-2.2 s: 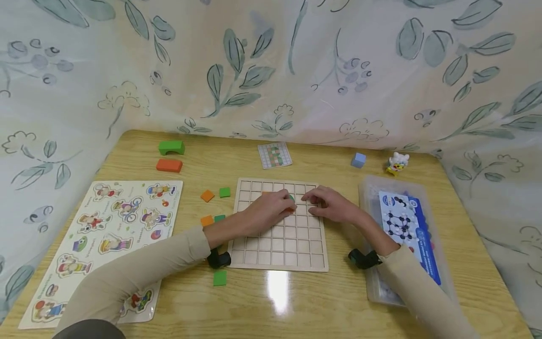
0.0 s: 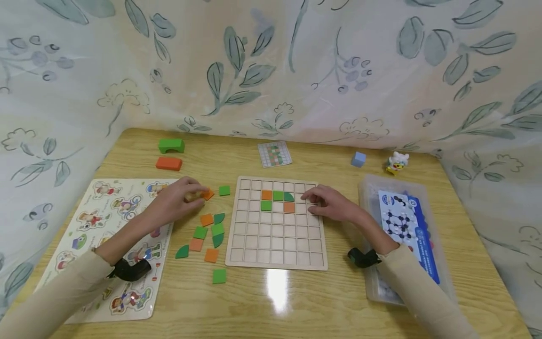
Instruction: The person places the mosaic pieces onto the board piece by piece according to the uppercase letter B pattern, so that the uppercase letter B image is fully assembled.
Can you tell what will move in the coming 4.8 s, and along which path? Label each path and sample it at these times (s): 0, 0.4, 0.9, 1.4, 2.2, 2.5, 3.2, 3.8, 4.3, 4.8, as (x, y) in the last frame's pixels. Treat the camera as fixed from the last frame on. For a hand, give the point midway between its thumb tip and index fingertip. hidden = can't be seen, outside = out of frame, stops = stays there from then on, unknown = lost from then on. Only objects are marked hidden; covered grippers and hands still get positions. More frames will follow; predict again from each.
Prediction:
orange square tile: (207, 194) (207, 194) (207, 194) (207, 195) (266, 218) stops
left hand: (207, 198) (213, 196) (212, 198) (212, 199) (269, 222) (269, 221) (266, 227) (217, 206) (198, 221) (197, 236)

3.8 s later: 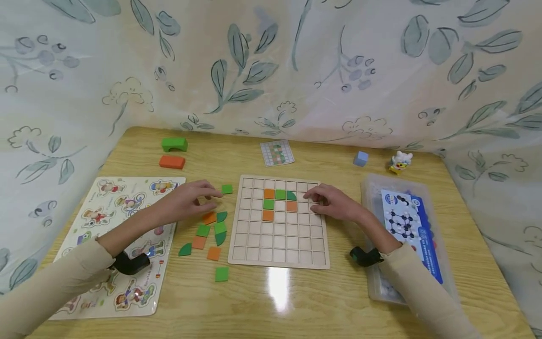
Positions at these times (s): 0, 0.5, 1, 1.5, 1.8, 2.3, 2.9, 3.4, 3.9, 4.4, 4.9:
light green square tile: (203, 230) (203, 230) (204, 231) (201, 229) (201, 229) (201, 226) (200, 224) (201, 224) (214, 213) (276, 215) (282, 217)
left hand: (220, 205) (201, 220) (200, 235) (198, 233) (199, 233) (200, 230) (200, 228) (201, 226) (216, 216) (279, 218) (283, 222)

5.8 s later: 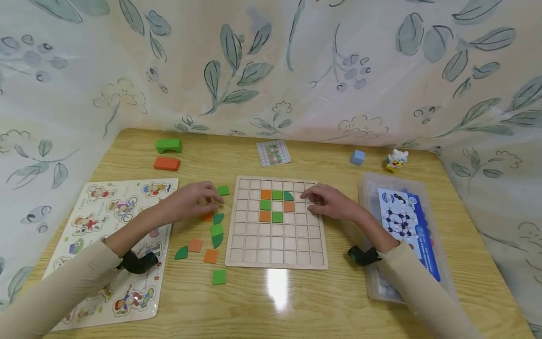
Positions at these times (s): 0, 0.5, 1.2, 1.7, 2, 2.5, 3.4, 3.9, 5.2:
dark green quarter-circle tile: (218, 218) (218, 215) (219, 207) (265, 214) (290, 220) stops
left hand: (221, 207) (222, 219) (222, 211) (266, 220) (289, 229) (290, 226) (290, 223) (280, 217) (193, 234)

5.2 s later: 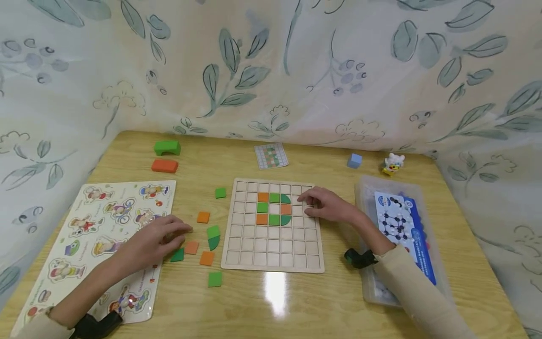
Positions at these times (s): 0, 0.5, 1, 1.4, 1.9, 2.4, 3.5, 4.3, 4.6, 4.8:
light green square tile: (213, 232) (213, 232) (213, 232) (213, 231) (213, 232) (214, 231) (256, 231) (264, 231) stops
left hand: (189, 235) (207, 232) (212, 227) (213, 230) (216, 233) (217, 234) (258, 235) (265, 236) stops

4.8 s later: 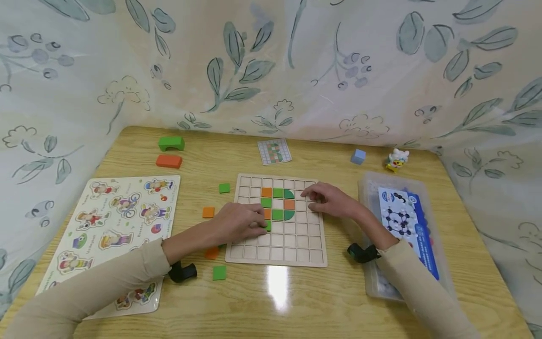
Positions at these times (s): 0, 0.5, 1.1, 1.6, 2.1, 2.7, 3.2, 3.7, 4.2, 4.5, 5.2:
left hand: (268, 233) (264, 231) (225, 202) (211, 209) (194, 226) (200, 243) stops

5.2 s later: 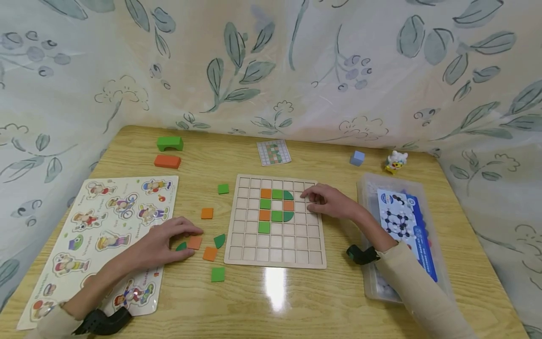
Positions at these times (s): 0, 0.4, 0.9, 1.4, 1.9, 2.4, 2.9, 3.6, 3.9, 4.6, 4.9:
salmon square tile: (194, 242) (194, 242) (193, 239) (246, 233) (278, 227) stops
left hand: (200, 245) (200, 245) (199, 242) (252, 236) (285, 229) (282, 229) (277, 236) (215, 223) (188, 239) (184, 251) (185, 252)

